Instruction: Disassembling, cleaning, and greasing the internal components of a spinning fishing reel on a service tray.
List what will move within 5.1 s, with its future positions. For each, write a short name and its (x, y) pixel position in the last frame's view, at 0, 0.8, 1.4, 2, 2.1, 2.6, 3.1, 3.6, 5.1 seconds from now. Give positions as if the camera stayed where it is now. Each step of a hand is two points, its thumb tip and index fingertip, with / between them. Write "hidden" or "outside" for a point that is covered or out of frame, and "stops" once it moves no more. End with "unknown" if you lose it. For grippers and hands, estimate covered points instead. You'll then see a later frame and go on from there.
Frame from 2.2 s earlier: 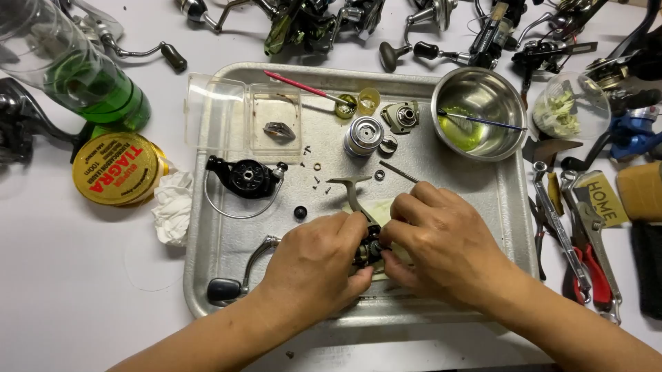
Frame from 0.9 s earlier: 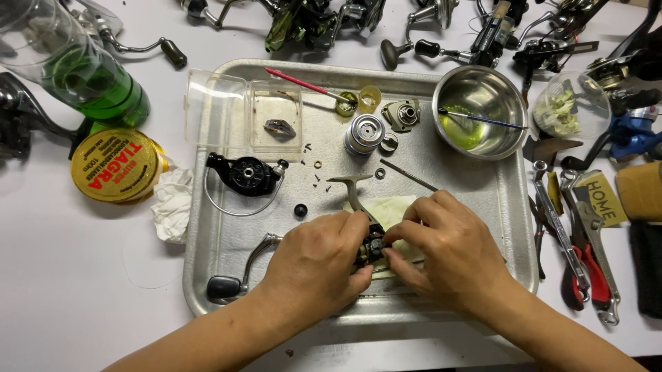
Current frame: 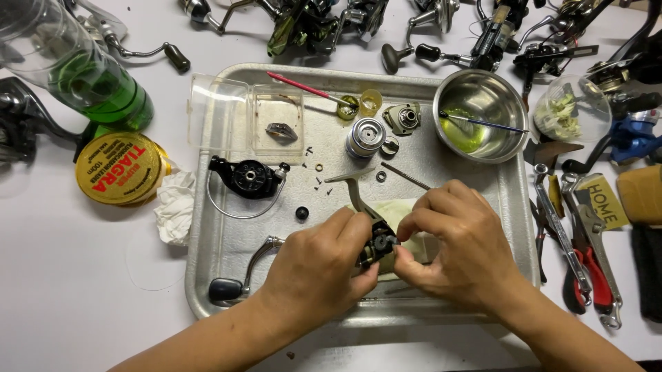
open spinning reel body with silver foot: (376, 242) (377, 235) (375, 240) (379, 245) (381, 244) (377, 238) (381, 243) (391, 256) (388, 269)
crumpled grease-stained tissue: hidden hidden hidden hidden (473, 296) (463, 286) (462, 287) hidden hidden
left hand: (377, 259)/(359, 243) (369, 252)/(360, 256) (377, 256)/(355, 249) (380, 269)/(359, 247) (378, 270)/(358, 245) (376, 265)/(355, 241) (376, 268)/(360, 242) (383, 280)/(371, 253) (369, 291)/(368, 265)
right hand: (401, 245)/(405, 236) (391, 242)/(399, 238) (392, 238)/(395, 232) (398, 253)/(410, 238) (441, 245)/(453, 230) (472, 296)/(485, 288) (473, 295)/(483, 295) (459, 282)/(452, 275) (404, 266)/(407, 272)

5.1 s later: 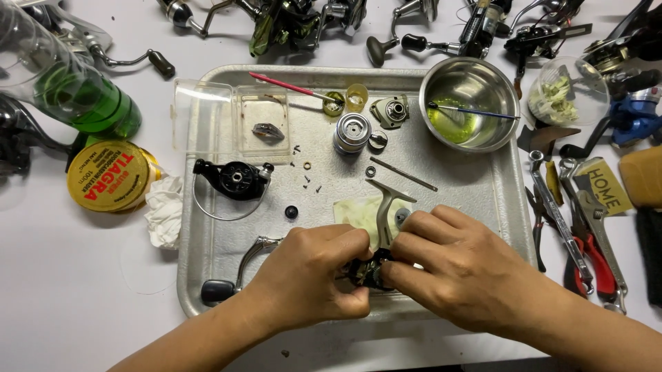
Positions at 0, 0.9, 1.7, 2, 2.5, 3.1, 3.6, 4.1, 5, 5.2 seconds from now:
open spinning reel body with silver foot: (374, 266) (368, 234) (368, 229) (360, 217) (360, 214) (360, 215) (364, 219) (360, 221) (350, 228) (362, 244)
crumpled grease-stained tissue: hidden hidden (474, 286) hidden hidden hidden hidden hidden (455, 280) (458, 279)
left hand: (358, 288)/(354, 262) (362, 254)/(344, 232) (355, 230)/(365, 202) (351, 217)/(360, 191) (354, 227)/(359, 194) (352, 225)/(353, 199) (355, 229)/(358, 202) (349, 220)/(359, 194) (342, 217)/(342, 216) (356, 233)/(343, 240)
right hand: (388, 262)/(392, 268) (401, 238)/(389, 214) (391, 210)/(376, 205) (382, 208)/(386, 199) (374, 204)/(384, 201) (370, 208)/(382, 203) (373, 209)/(386, 208) (384, 215)/(399, 201) (466, 292)/(462, 269) (467, 293)/(472, 273)

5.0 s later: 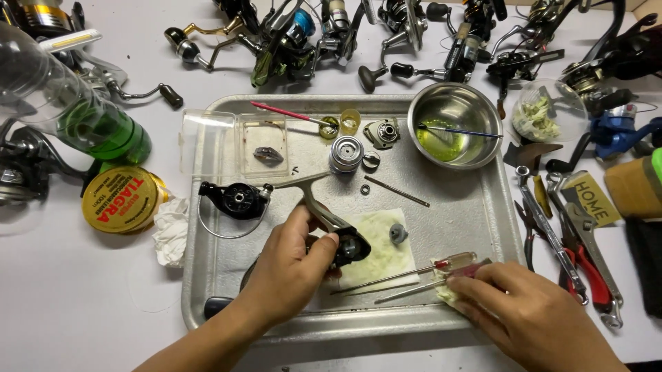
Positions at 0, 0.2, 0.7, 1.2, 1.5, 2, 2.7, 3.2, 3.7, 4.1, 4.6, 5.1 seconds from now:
open spinning reel body with silver foot: (343, 244) (355, 259) (364, 269) (364, 265) stops
thin metal reel shaft: (396, 191) (396, 191) (396, 191) (396, 191) (396, 191) (396, 191) (396, 191) (390, 188) (411, 202) (324, 212) (271, 197) (261, 192)
pink-handled grease brush: (292, 115) (292, 115) (292, 115) (292, 115) (292, 115) (292, 115) (292, 115) (292, 115) (292, 115) (292, 115) (278, 111) (270, 111)
crumpled grease-stained tissue: (449, 293) (451, 293) (449, 294) (452, 294) (456, 296) (439, 347) (448, 297) stops
left hand: (336, 234)/(336, 233) (350, 249)/(338, 256) (362, 260)/(349, 263) (362, 259)/(349, 246) (364, 258)/(345, 243) (450, 356)/(452, 335) (370, 320)/(331, 347) (237, 207)/(263, 213) (331, 216)/(351, 210) (340, 212)/(353, 218) (291, 194)/(299, 176) (288, 188)/(301, 172)
right hand: (459, 305)/(454, 283) (460, 306)/(463, 286) (462, 301)/(465, 296) (466, 302)/(478, 300) (473, 304)/(476, 295) (457, 359)/(451, 335) (481, 291)/(475, 265) (424, 190)/(430, 204) (447, 231)/(453, 232) (363, 240)/(378, 239) (286, 116)/(304, 109) (283, 110)/(292, 114)

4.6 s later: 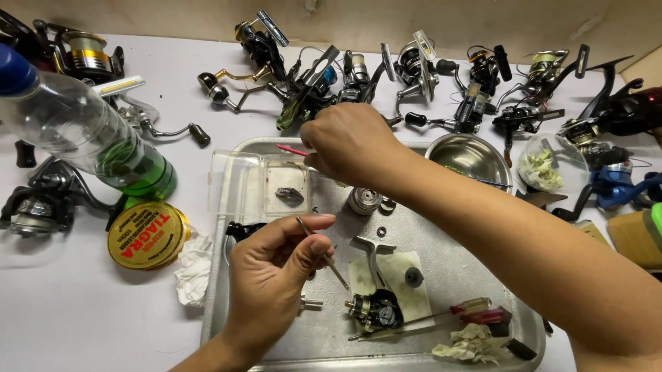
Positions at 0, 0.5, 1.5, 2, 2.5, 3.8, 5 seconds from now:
thin metal reel shaft: (323, 253) (320, 247) (323, 248) (330, 254) (371, 287) (372, 315) (372, 308)
pink-handled grease brush: (302, 153) (294, 152) (347, 150) (398, 140) (499, 233) (446, 313) (449, 319)
left hand: (324, 241)/(329, 222) (321, 234)/(330, 217) (327, 234)/(334, 225) (330, 234)/(334, 217) (362, 263)/(365, 270) (365, 265)/(354, 270) (362, 262)/(352, 266)
right hand: (308, 158)/(327, 153) (306, 151)/(313, 155) (347, 147)/(348, 143) (404, 134)/(407, 131) (524, 228)/(520, 217) (456, 318)/(458, 311) (461, 319)/(465, 312)

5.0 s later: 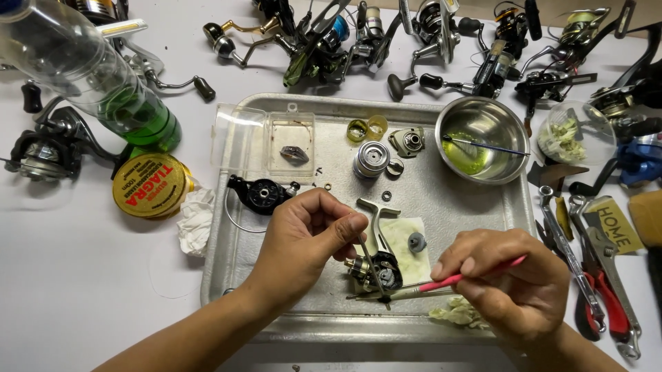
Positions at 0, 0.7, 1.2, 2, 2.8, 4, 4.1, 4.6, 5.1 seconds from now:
thin metal reel shaft: (372, 268) (370, 269) (371, 270) (371, 268) (370, 264) (371, 267) (372, 267) (365, 256) (374, 265)
pink-handled grease brush: (451, 280) (434, 252) (438, 246) (445, 265) (444, 267) (452, 252) (443, 253) (445, 267) (446, 249)
left hand: (364, 222)/(354, 226) (361, 218)/(359, 222) (361, 219)/(360, 225) (363, 220)/(360, 229) (358, 215)/(366, 213) (360, 218)/(371, 214) (359, 218)/(372, 214) (349, 207)/(361, 207) (360, 217)/(373, 214)
right hand: (463, 281)/(468, 274) (447, 248)/(447, 238) (454, 244)/(456, 233) (453, 267)/(462, 257) (454, 266)/(461, 254) (466, 257)/(479, 249) (453, 260)/(466, 250) (458, 268)/(468, 260) (457, 253)/(469, 243)

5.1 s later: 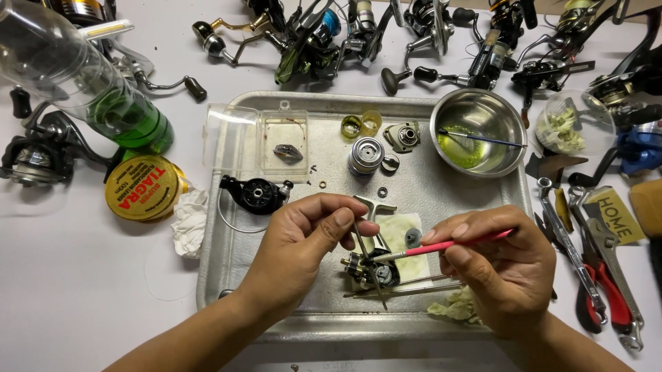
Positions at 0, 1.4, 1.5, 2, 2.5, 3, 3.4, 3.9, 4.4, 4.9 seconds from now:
thin metal reel shaft: (368, 263) (361, 254) (361, 254) (367, 261) (365, 259) (362, 255) (355, 249) (350, 252) (347, 244) (348, 242)
pink-handled grease brush: (441, 246) (431, 240) (429, 242) (429, 233) (434, 239) (435, 239) (518, 177) (300, 76) (300, 118) (306, 118)
left hand: (353, 215)/(367, 212) (338, 204)/(352, 206) (339, 205)/(353, 206) (346, 213)/(362, 215) (345, 211)/(361, 214) (345, 210)/(362, 209) (340, 209)/(351, 206) (337, 210)/(343, 202) (333, 203)/(337, 198) (326, 198)/(325, 198)
right hand: (452, 249)/(464, 239) (445, 226)/(449, 222) (441, 229)/(446, 225) (449, 224)/(453, 222) (453, 232)/(461, 225) (452, 233)/(458, 228) (544, 181)/(566, 176) (302, 89)/(307, 85) (296, 117)/(299, 106) (353, 93)/(333, 92)

